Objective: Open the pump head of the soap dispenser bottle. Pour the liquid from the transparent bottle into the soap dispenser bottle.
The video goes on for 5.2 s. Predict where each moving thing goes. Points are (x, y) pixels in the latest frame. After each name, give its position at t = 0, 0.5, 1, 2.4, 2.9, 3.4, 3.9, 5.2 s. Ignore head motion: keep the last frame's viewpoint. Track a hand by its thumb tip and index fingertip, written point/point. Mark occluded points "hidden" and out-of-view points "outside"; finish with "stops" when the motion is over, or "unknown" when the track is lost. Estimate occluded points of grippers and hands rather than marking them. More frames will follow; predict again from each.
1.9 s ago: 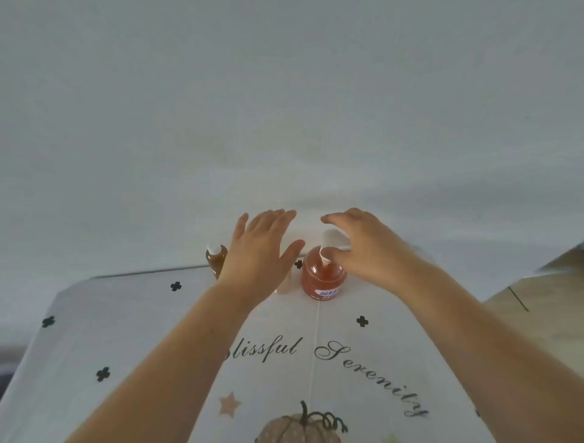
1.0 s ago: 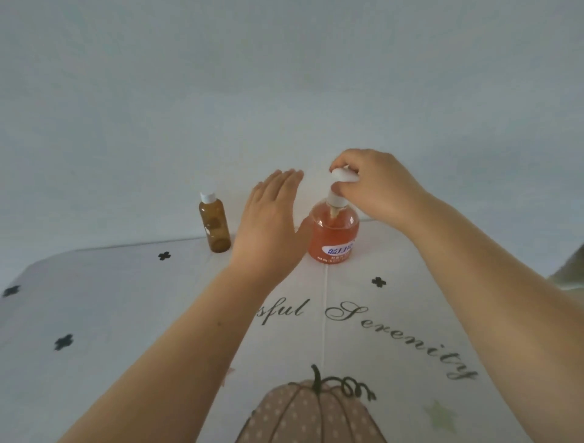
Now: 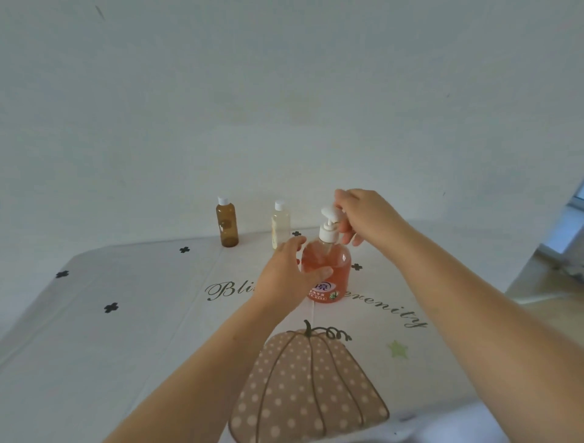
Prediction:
small transparent bottle: (280, 227) (280, 227) (281, 226) (271, 259) (305, 274) (308, 278) (313, 278) (298, 248)
white screw cap: (279, 206) (279, 206) (279, 205) (272, 227) (325, 264) (331, 269) (337, 269) (372, 290)
left hand: (330, 268)/(305, 234) (316, 262)/(325, 240) (278, 246)/(290, 230) (280, 252)/(273, 237) (324, 286)/(309, 264) (325, 294)/(318, 271) (330, 289)/(328, 272) (316, 256)/(304, 236)
right hand: (339, 196)/(334, 215) (336, 268)/(341, 239) (331, 250)/(336, 246) (296, 236)/(286, 248) (318, 239)/(318, 265) (324, 248)/(329, 269) (332, 261)/(336, 275) (343, 204)/(331, 193)

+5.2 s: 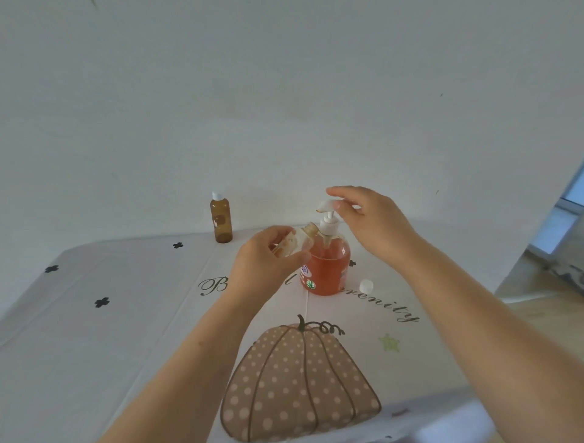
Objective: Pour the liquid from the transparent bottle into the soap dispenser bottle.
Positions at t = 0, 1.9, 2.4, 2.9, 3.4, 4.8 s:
small transparent bottle: (292, 243) (285, 226) stops
left hand: (310, 250)/(298, 230) (274, 235)/(279, 227) (272, 227)/(277, 226) (268, 220)/(273, 225) (262, 215)/(279, 230) (264, 219)/(278, 227)
right hand: (337, 199)/(325, 188) (316, 209)/(312, 208) (310, 195)/(309, 207) stops

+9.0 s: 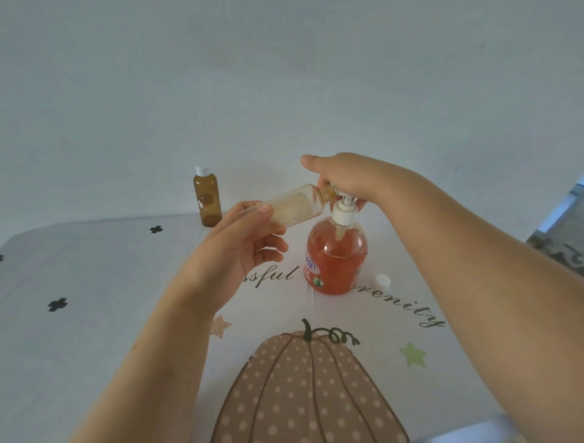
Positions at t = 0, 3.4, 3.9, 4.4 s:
right hand: (303, 156)/(317, 182) (329, 179)/(325, 186) (325, 170)/(324, 185) (320, 179)/(320, 192)

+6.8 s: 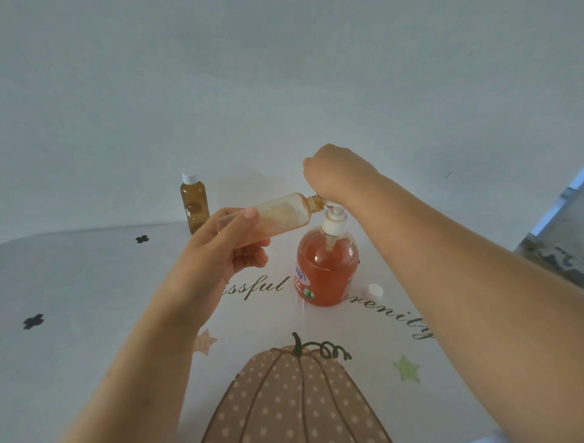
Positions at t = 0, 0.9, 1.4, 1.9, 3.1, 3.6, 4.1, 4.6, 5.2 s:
left hand: (252, 209)/(264, 220) (260, 218)/(270, 227) (255, 221)/(266, 228) (261, 218)/(270, 226) (262, 226)/(265, 230) (260, 220)/(264, 223) (260, 225)/(264, 229) (265, 228)/(268, 227) (258, 231)/(265, 227)
right hand: (324, 170)/(322, 184) (315, 166)/(310, 183) (318, 181)/(319, 190) (318, 180)/(310, 189) (314, 192)/(305, 203) (317, 178)/(308, 188) (313, 175)/(309, 188) (315, 170)/(306, 183) (314, 186)/(303, 196)

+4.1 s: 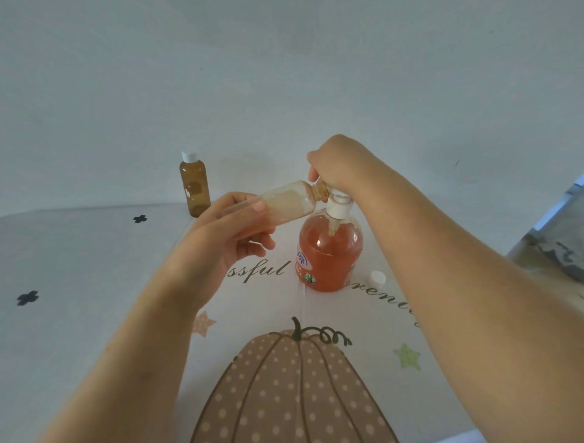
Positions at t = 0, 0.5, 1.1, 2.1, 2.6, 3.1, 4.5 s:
left hand: (263, 205)/(267, 210) (268, 208)/(270, 207) (261, 211)/(267, 208) (267, 217)/(271, 213) (271, 201)/(277, 207) (268, 205)/(273, 207) (276, 209)/(278, 204)
right hand: (319, 156)/(314, 170) (321, 151)/(311, 165) (319, 168)/(308, 179) (314, 169)/(306, 181) (312, 125)/(310, 163) (320, 147)/(316, 175) (324, 158)/(315, 175)

